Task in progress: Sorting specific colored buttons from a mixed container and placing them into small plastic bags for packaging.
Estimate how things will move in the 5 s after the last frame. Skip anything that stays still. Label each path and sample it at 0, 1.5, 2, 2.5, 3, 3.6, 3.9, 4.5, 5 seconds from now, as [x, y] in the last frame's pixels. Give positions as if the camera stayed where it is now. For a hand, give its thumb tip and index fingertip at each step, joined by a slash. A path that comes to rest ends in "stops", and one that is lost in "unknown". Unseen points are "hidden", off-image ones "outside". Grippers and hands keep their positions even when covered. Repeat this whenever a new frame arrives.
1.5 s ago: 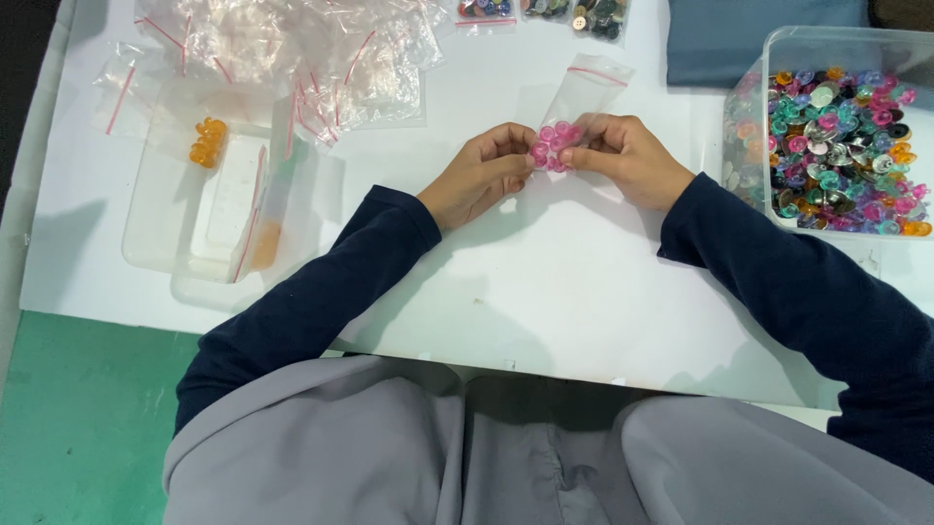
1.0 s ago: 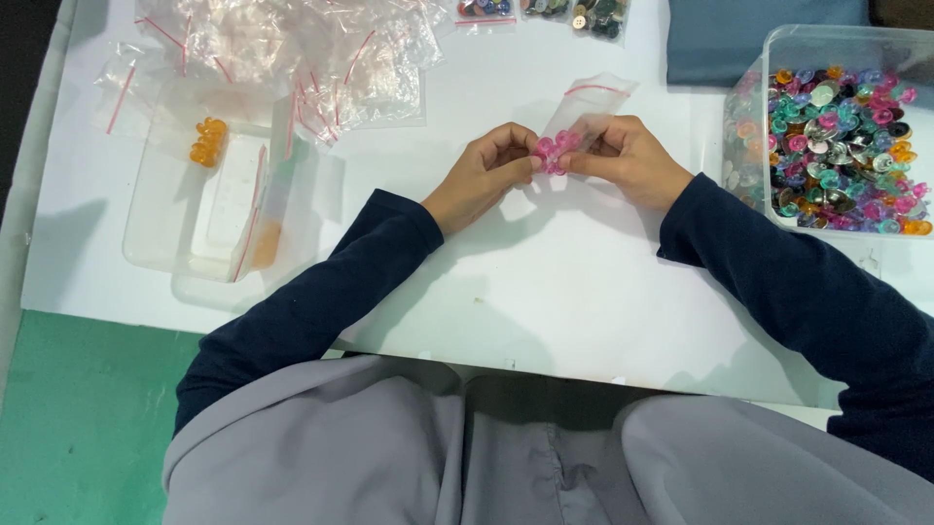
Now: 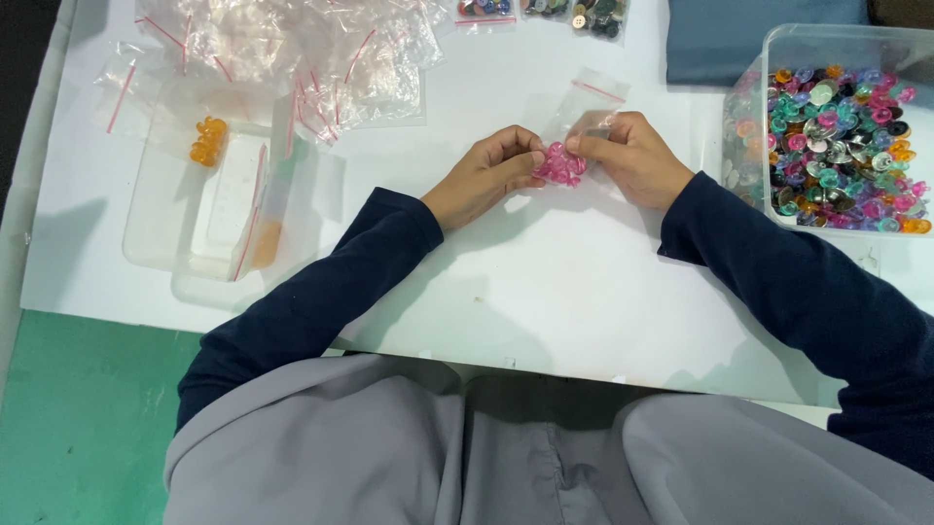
small zip bag of pink buttons: [575, 131] [574, 129] [570, 127] [560, 127] [553, 125] [547, 124] [549, 129] [558, 119] [564, 126]
left hand: [542, 155]/[549, 152] [548, 157]/[555, 150] [549, 164]/[553, 139] [548, 164]/[550, 155] [552, 163]/[555, 151] [552, 165]/[553, 147] [556, 169]/[553, 148] [550, 157]/[550, 152] [548, 153]/[554, 154]

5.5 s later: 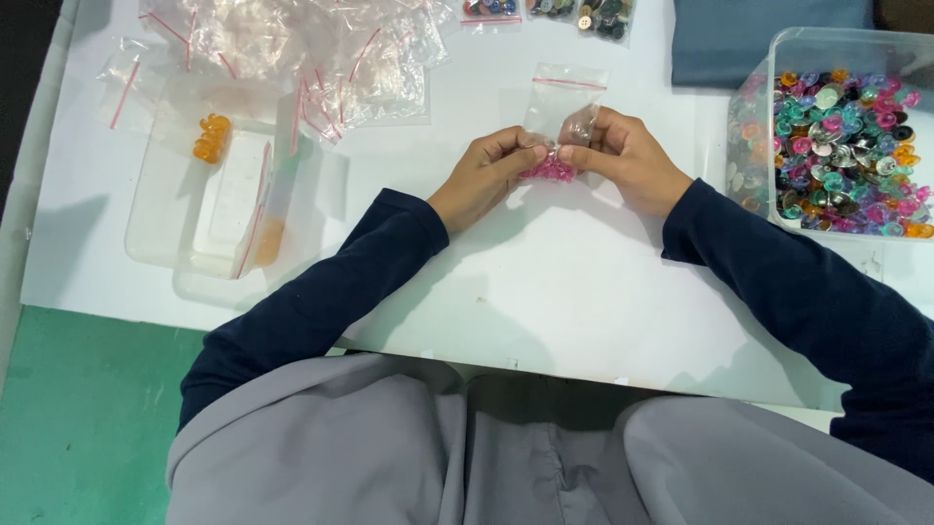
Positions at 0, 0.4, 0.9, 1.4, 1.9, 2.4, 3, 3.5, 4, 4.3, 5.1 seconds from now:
small zip bag of pink buttons: [559, 125] [568, 122] [570, 133] [573, 137] [554, 165] [552, 183] [559, 193] [562, 206] [556, 180] [556, 183] [319, 133]
left hand: [546, 148]/[552, 156] [546, 153]/[550, 149] [548, 161]/[552, 160] [550, 160]/[551, 147] [536, 158]/[541, 162] [531, 141]/[534, 156] [544, 149]/[546, 165] [550, 158]/[552, 172] [532, 134]/[526, 163] [533, 137]/[525, 165] [319, 184]/[300, 179]
right hand: [556, 151]/[554, 140] [566, 145]/[564, 139] [554, 160]/[546, 158] [558, 165]/[552, 163] [577, 131]/[557, 133] [564, 132]/[560, 170] [562, 146]/[556, 166] [559, 161]/[554, 174] [570, 126]/[561, 162] [577, 121]/[559, 159] [337, 140]/[353, 133]

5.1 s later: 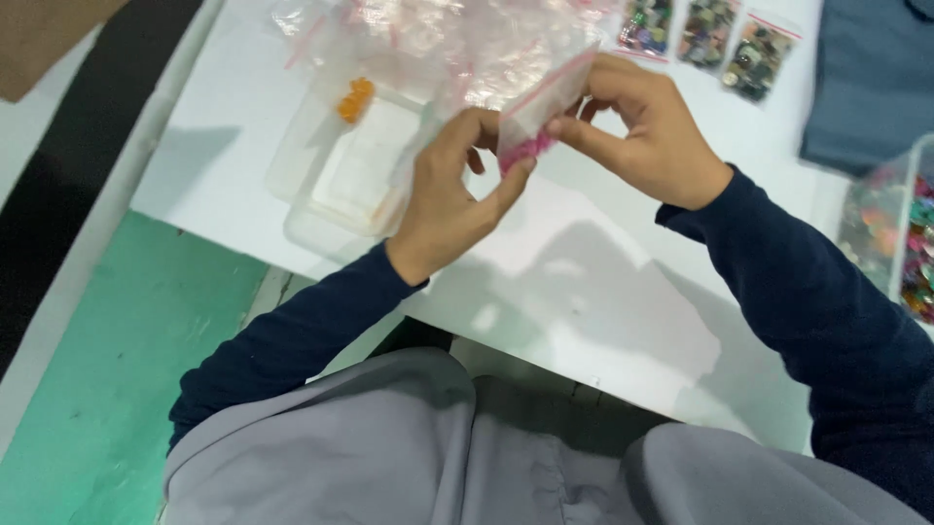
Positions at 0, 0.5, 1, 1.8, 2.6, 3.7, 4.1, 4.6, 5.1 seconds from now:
small zip bag of pink buttons: [540, 114] [309, 95] [311, 121] [298, 138] [306, 130] [320, 136] stops
left hand: [527, 159]/[513, 151] [305, 119]/[293, 130] [314, 130]/[290, 144] [299, 123]/[280, 126] [323, 132]/[252, 81] [335, 155]/[262, 72] [364, 167]/[311, 107] [376, 172]/[390, 162] [391, 156]/[405, 152]
right hand: [550, 124]/[558, 121] [335, 86]/[327, 86] [344, 121]/[364, 112] [370, 145]/[363, 145] [350, 67]/[348, 13] [347, 77]/[332, 65] [414, 139]/[397, 151] [436, 161]/[421, 163] [439, 180]/[419, 170]

